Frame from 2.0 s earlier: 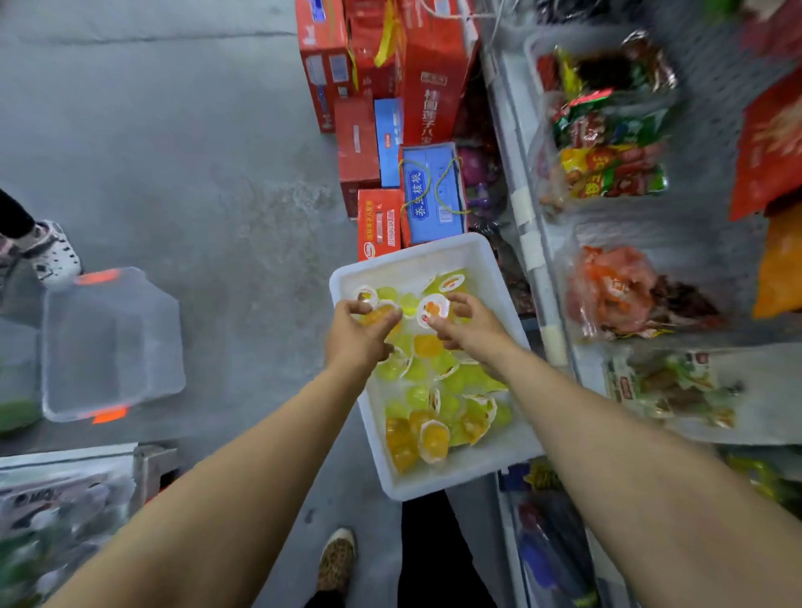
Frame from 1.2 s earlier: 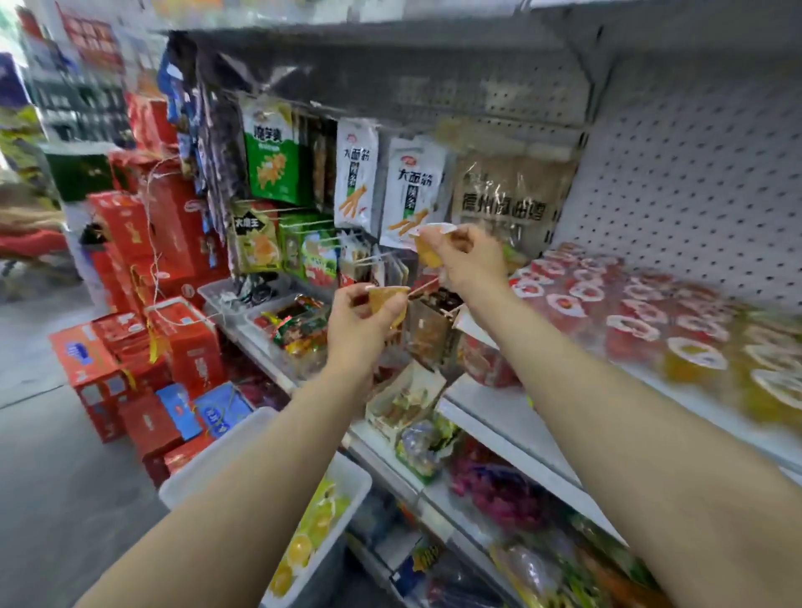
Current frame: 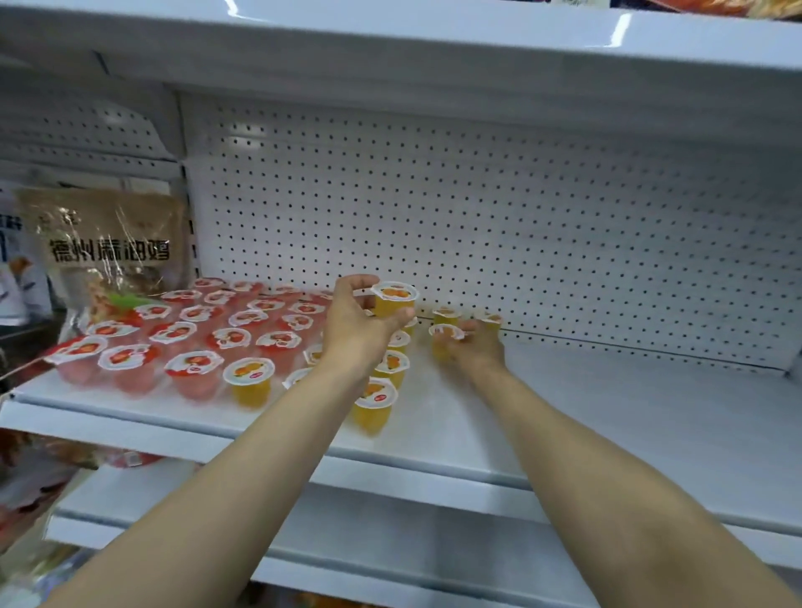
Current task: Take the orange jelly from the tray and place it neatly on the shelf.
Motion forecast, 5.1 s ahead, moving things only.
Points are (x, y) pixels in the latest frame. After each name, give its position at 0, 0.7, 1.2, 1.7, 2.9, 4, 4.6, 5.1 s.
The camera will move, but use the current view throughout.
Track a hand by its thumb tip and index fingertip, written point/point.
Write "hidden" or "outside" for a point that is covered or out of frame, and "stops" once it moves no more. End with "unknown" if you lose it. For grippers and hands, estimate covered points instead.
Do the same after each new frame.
orange jelly cup: (393, 301) (447, 288) (491, 322) (490, 338) hidden hidden hidden hidden
left hand: (413, 308)/(379, 278) (456, 283)/(416, 269) (459, 343)/(452, 317) (459, 348)/(454, 322) outside outside outside outside
right hand: (433, 330)/(454, 327) (457, 266)/(438, 280) (478, 306)/(490, 306) (478, 334)/(489, 331) (12, 293)/(48, 272) outside outside outside

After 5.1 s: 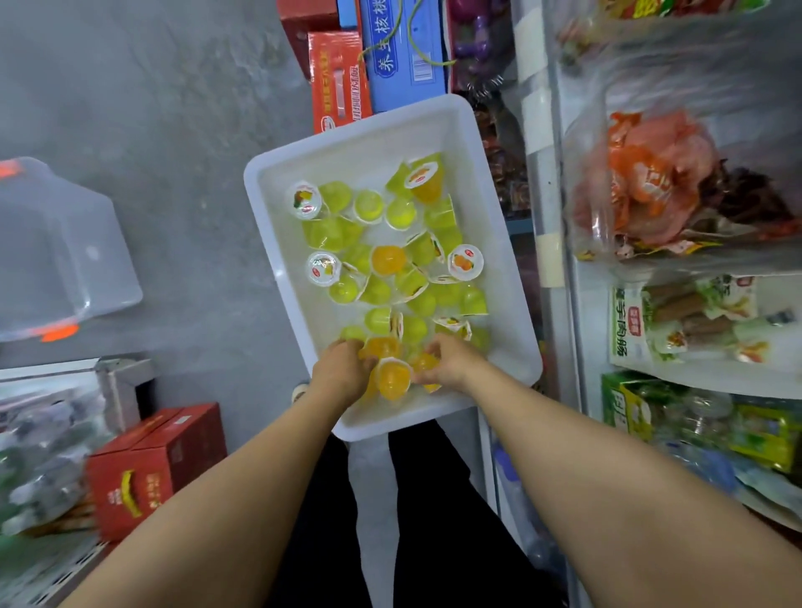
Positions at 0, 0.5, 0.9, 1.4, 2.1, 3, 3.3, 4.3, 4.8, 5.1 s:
orange jelly cup: (427, 365) (430, 337) (429, 375) hidden hidden hidden hidden hidden hidden hidden
orange jelly cup: hidden (347, 349) (344, 377) hidden hidden hidden hidden hidden hidden hidden
left hand: (373, 352)/(359, 338) (362, 360)/(344, 343) (342, 364)/(343, 353) unknown
right hand: (408, 382)/(424, 355) (412, 329)/(422, 332) (407, 369)/(427, 354) unknown

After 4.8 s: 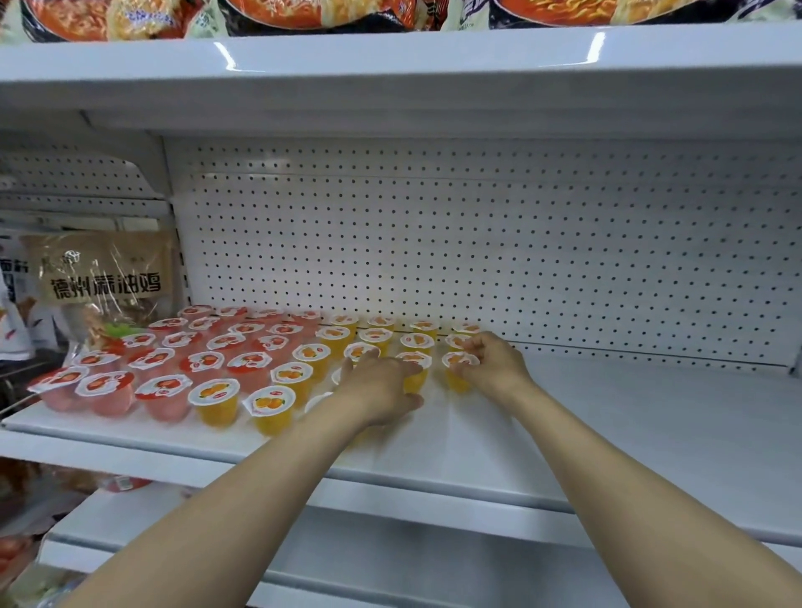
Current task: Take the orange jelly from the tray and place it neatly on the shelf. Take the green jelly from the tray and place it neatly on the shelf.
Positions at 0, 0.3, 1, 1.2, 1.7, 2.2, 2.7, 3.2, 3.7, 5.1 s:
orange jelly cup: outside outside outside outside outside outside outside outside outside (384, 353)
orange jelly cup: outside outside outside outside outside outside outside outside outside (256, 375)
left hand: (422, 393)/(422, 360) (411, 374)/(410, 333) outside outside outside outside outside outside outside (278, 372)/(264, 352)
right hand: (450, 362)/(463, 346) (446, 343)/(467, 323) (2, 334)/(48, 305) outside outside outside outside outside outside (377, 336)/(400, 334)

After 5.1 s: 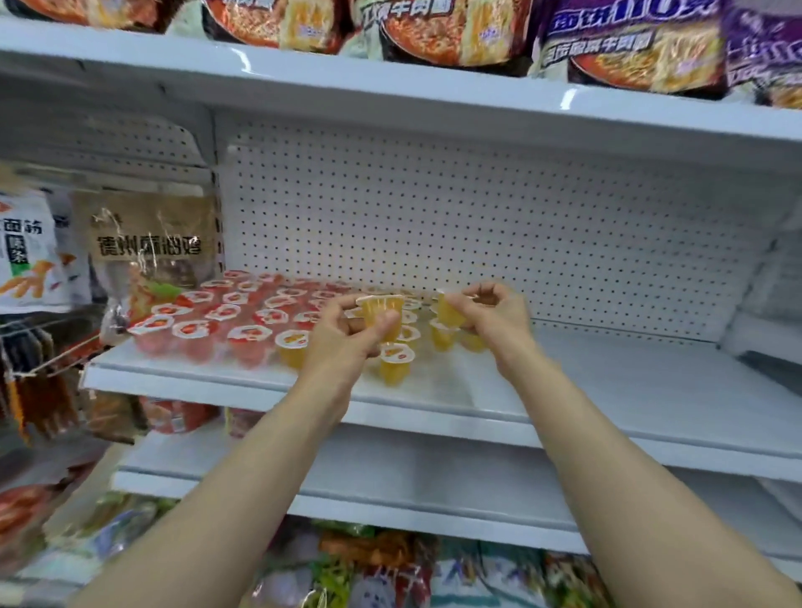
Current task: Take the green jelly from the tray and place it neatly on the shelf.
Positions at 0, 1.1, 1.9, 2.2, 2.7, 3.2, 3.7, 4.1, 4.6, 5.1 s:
orange jelly cup: (452, 310) (452, 349) stops
orange jelly cup: (381, 316) (497, 318) (499, 347) (506, 348) stops
left hand: (395, 315)/(374, 302) (489, 315)/(455, 292) (472, 364)/(462, 337) (445, 335)/(434, 299) (237, 304)/(218, 264) outside outside outside outside outside
right hand: (446, 296)/(464, 296) (490, 302)/(484, 306) (484, 343)/(491, 339) (483, 322)/(487, 306) (278, 295)/(284, 258) outside outside outside outside outside

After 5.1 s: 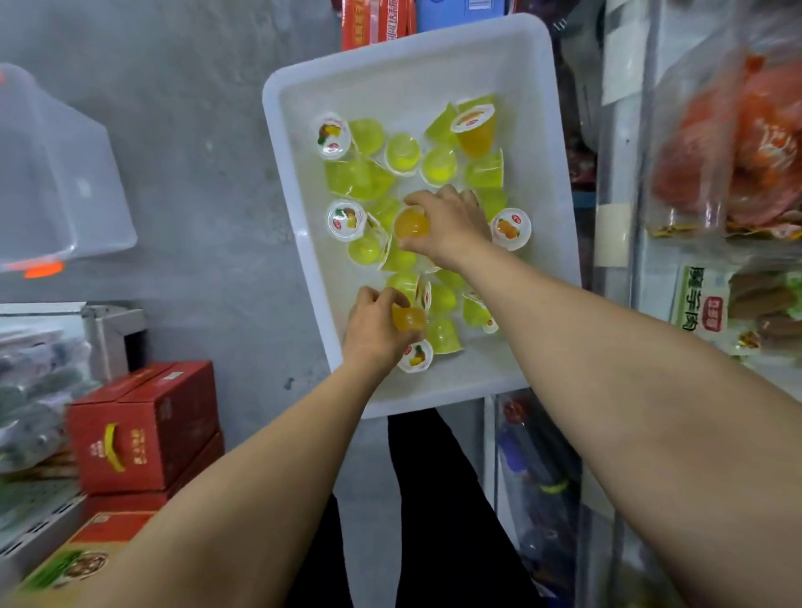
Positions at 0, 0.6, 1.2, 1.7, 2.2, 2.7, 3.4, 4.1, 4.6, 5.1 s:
orange jelly cup: (411, 224) (409, 244) (470, 277) hidden hidden hidden hidden hidden hidden hidden
orange jelly cup: (407, 318) (411, 325) (402, 350) hidden hidden hidden hidden hidden hidden hidden
right hand: (399, 240)/(408, 198) (389, 252)/(410, 236) (446, 256)/(481, 243) unknown

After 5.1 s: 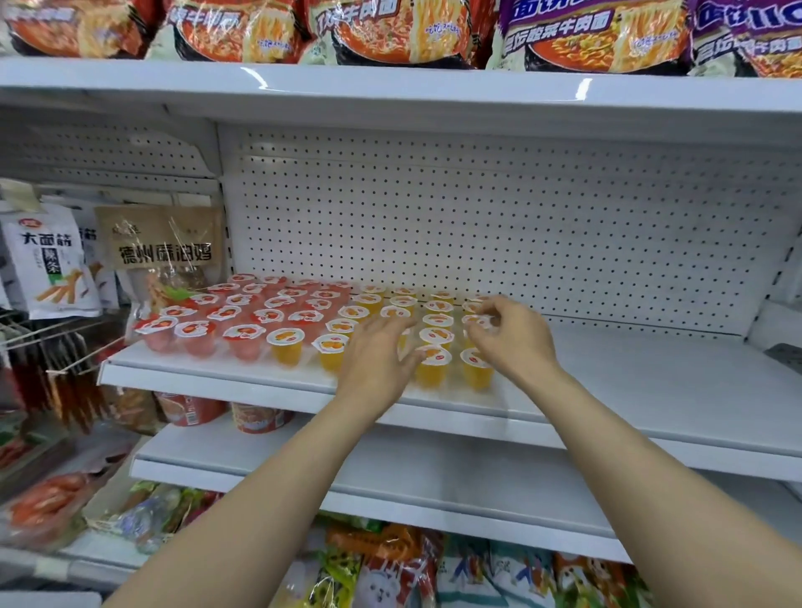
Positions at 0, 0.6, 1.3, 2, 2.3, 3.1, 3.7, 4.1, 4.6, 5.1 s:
orange jelly cup: outside outside outside outside outside outside outside outside (8, 468) (276, 374)
green jelly cup: hidden hidden hidden hidden outside outside outside outside outside (235, 453)
left hand: (423, 348)/(416, 317) (111, 304)/(95, 292) outside outside outside outside outside outside outside (218, 436)/(235, 429)
right hand: (470, 322)/(476, 314) (173, 291)/(198, 279) outside outside outside outside outside outside outside/(8, 438) (234, 349)/(273, 342)

